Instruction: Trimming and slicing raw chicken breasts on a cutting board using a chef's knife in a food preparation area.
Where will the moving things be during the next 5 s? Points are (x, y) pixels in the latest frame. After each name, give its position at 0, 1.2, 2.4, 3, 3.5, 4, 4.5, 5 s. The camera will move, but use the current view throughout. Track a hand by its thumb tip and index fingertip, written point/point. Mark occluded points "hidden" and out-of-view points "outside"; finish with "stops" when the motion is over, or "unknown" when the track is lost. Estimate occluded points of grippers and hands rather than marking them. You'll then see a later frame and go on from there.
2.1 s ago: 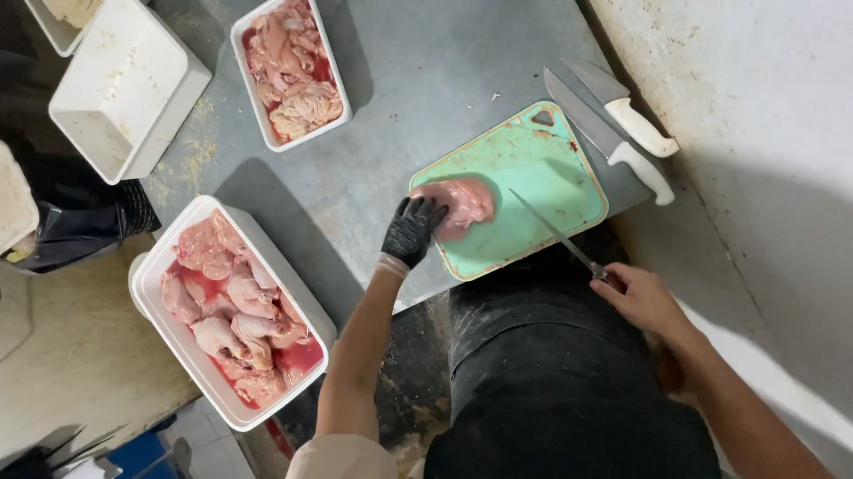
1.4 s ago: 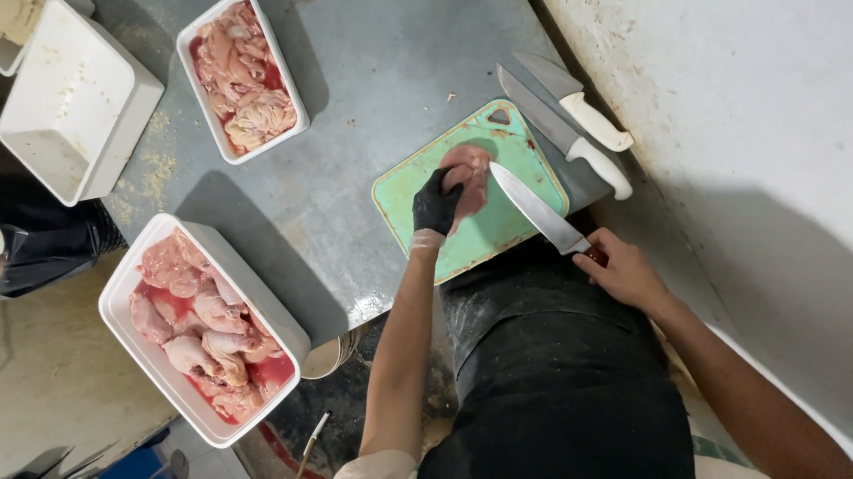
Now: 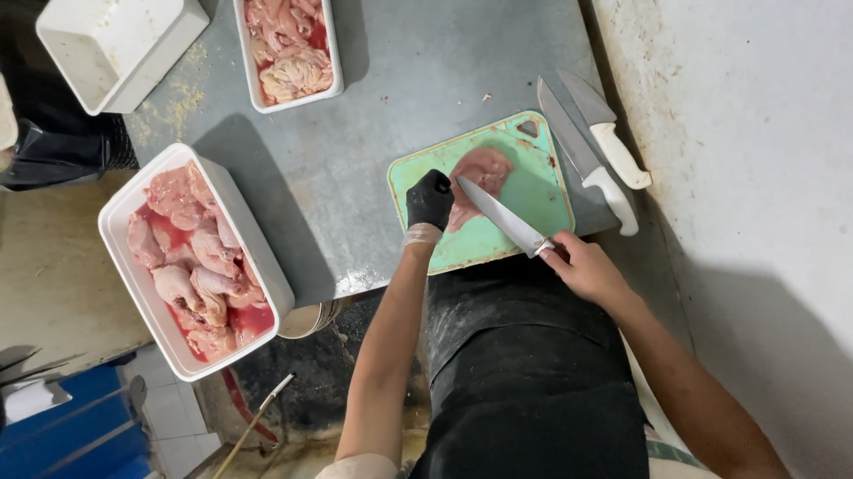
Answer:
chef's knife with brown handle: (514, 226) (490, 231) (549, 225) (503, 188) (508, 224) (463, 214) (544, 250) (575, 225)
large raw chicken breast: (477, 181) (449, 182) (485, 184) (485, 174) (486, 171) (482, 174) (473, 179) (427, 165)
left hand: (445, 187)/(444, 185) (319, 90)/(316, 75) (491, 192)/(487, 182) (483, 182)/(481, 180) (478, 180)/(479, 174) (464, 179)/(461, 174) (464, 186)/(457, 178) (476, 185)/(463, 156)
right hand: (542, 253)/(552, 253) (511, 265)/(515, 279) (565, 268)/(568, 280) (523, 216)/(531, 238) (532, 247)/(548, 267) (477, 228)/(492, 239) (561, 282)/(575, 303) (586, 269)/(588, 273)

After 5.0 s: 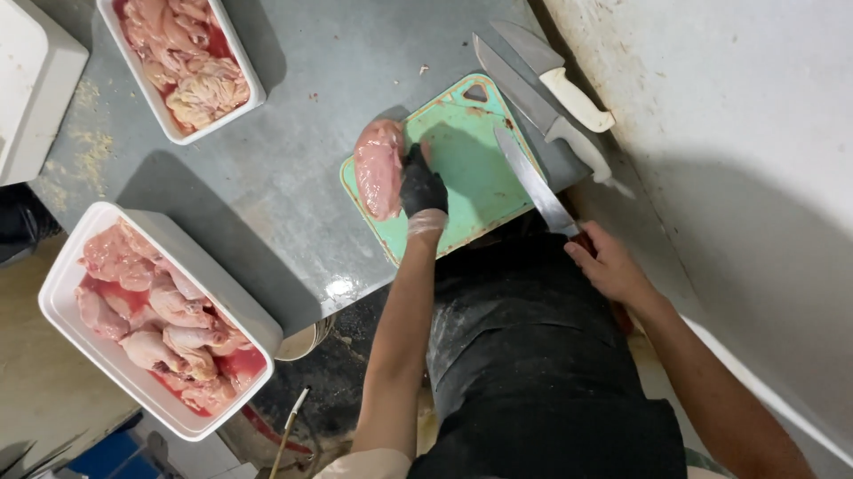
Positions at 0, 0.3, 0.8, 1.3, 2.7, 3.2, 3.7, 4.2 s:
chef's knife with brown handle: (545, 200) (519, 224) (490, 226) (468, 203) (493, 263) (497, 254) (488, 250) (474, 235)
small chicken tenderloin: (426, 152) (453, 193) (453, 193) (453, 193) (456, 195) (449, 202) stops
left hand: (435, 176)/(415, 149) (454, 226)/(430, 194) (469, 196)/(446, 167) (465, 196)/(442, 168) (455, 204)/(450, 174) (442, 211)/(438, 196) stops
right hand: (566, 242)/(569, 245) (547, 255)/(561, 268) (508, 257)/(520, 274) (483, 244)/(492, 246) (517, 301)/(527, 304) (517, 287)/(530, 295) (507, 282)/(521, 292) (489, 273)/(504, 277)

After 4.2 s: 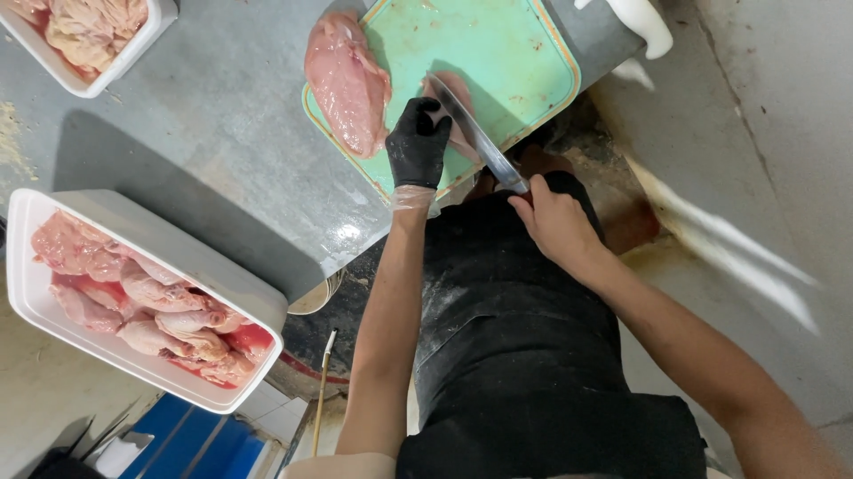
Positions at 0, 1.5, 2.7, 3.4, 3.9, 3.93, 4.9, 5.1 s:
chef's knife with brown handle: (488, 152) (528, 155) (549, 124) (485, 145) (473, 129) (474, 129) (553, 171) (515, 181)
large raw chicken breast: (346, 84) (346, 84) (441, 79) (429, 81) stops
small chicken tenderloin: (452, 110) (306, 152) (296, 158) stops
left hand: (448, 123)/(435, 108) (309, 141)/(275, 115) (452, 155)/(443, 123) (425, 154)/(408, 132) (413, 137)/(410, 124) (411, 138)/(411, 123) (362, 119)/(361, 112) (315, 124)/(312, 118)
right hand: (512, 199)/(531, 201) (540, 215)/(565, 210) (575, 186)/(576, 188) (538, 179)/(555, 163) (521, 153)/(533, 131) (516, 152)/(528, 131) (589, 212)/(615, 204) (563, 224)/(582, 212)

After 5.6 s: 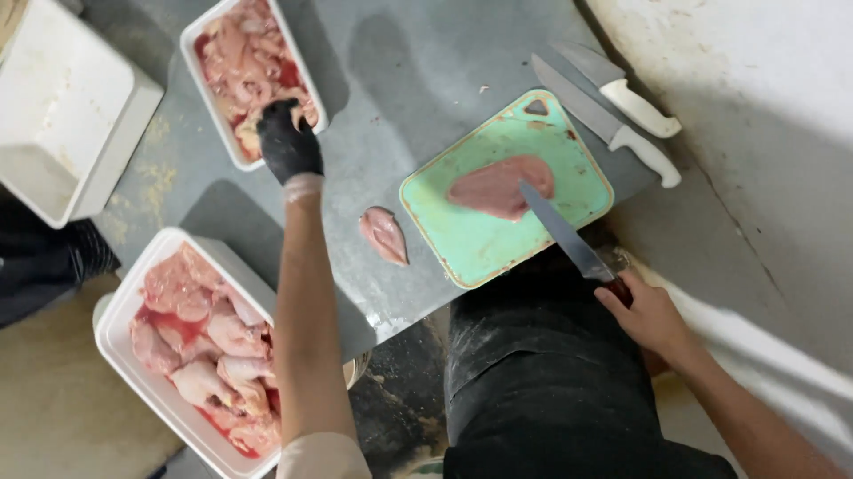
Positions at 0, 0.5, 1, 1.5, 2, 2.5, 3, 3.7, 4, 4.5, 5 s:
chef's knife with brown handle: (578, 247) (621, 219) (580, 225) (587, 238) (568, 206) (574, 205) (574, 255) (559, 230) (551, 227) (547, 251) (536, 279)
large raw chicken breast: (503, 186) (506, 181) (506, 201) (534, 215) stops
left hand: (308, 119)/(298, 99) (551, 187)/(566, 158) (491, 221)/(492, 187) (540, 217)/(553, 184) (547, 219)/(553, 181) (549, 223)/(560, 182) stops
right hand: (596, 286)/(611, 293) (635, 259)/(636, 280) (606, 266)/(598, 283) (611, 274)/(606, 276) (591, 240)/(581, 250) (590, 238)/(588, 242) (600, 277)/(594, 297) (578, 244)/(591, 270) (560, 239)/(570, 262) (563, 266)/(572, 291) (561, 305)/(562, 322)

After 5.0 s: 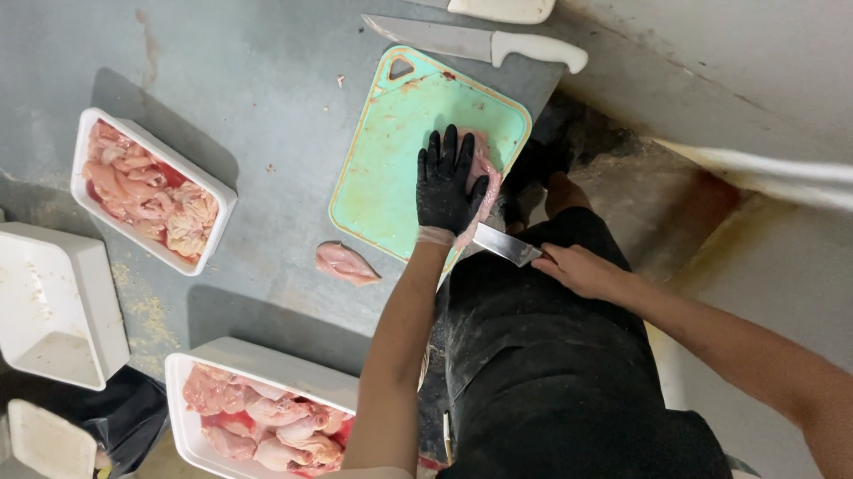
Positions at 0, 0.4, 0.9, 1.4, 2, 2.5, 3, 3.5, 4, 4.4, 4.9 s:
chef's knife with brown handle: (498, 242) (506, 291) (503, 293) (508, 274) (497, 194) (470, 199) (525, 170) (523, 169) (483, 136) (509, 179) (503, 173)
thin chicken slice: hidden hidden hidden (446, 166) (430, 158) (395, 169) (317, 253) (330, 255) stops
left hand: (487, 179)/(470, 138) (480, 170)/(463, 133) (481, 144)/(445, 126) (447, 153)/(422, 157) (430, 151)/(411, 142) (394, 164)/(374, 158) (384, 254)/(362, 238) (494, 172)/(472, 132) stops
right hand: (533, 258)/(547, 270) (543, 296)/(562, 301) (541, 299)/(563, 297) (543, 276)/(565, 272) (529, 217)/(552, 239) (497, 213)/(516, 236) (550, 202)/(561, 229) (556, 189)/(570, 217) (510, 171)/(527, 162) (535, 198)/(540, 203) (529, 183)/(552, 204)

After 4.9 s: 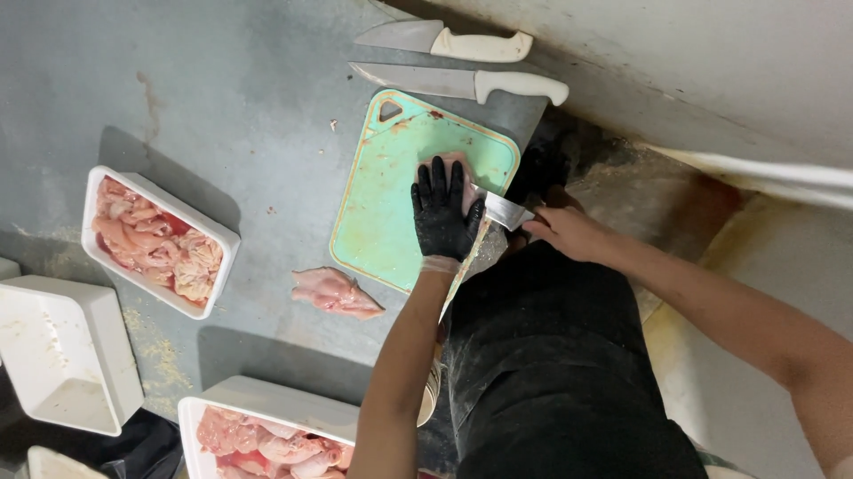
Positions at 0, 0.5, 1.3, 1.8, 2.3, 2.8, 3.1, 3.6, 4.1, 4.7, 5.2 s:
chef's knife with brown handle: (496, 208) (485, 214) (502, 236) (491, 230) (483, 241) (489, 270) (508, 280) (525, 302) (479, 237) (458, 269) (480, 246)
thin chicken slice: hidden hidden hidden hidden hidden hidden hidden (442, 188) (399, 222) (359, 261) (321, 296)
left hand: (484, 199)/(461, 164) (489, 204)/(462, 165) (474, 216)/(454, 179) (484, 223)/(465, 185) (491, 230)/(465, 184) (490, 226)/(462, 183) (479, 208)/(452, 174) (421, 187)/(412, 179) (371, 199)/(362, 198) (328, 265)/(324, 260) (290, 311)/(275, 303)
right hand: (522, 216)/(547, 235) (500, 224)/(515, 230) (538, 245)/(555, 250) (517, 230)/(552, 240) (493, 242)/(523, 256) (521, 280)/(547, 296) (544, 290)/(569, 302) (560, 306)/(583, 307) (518, 259)/(541, 275) (485, 279)/(514, 290) (517, 264)/(541, 279)

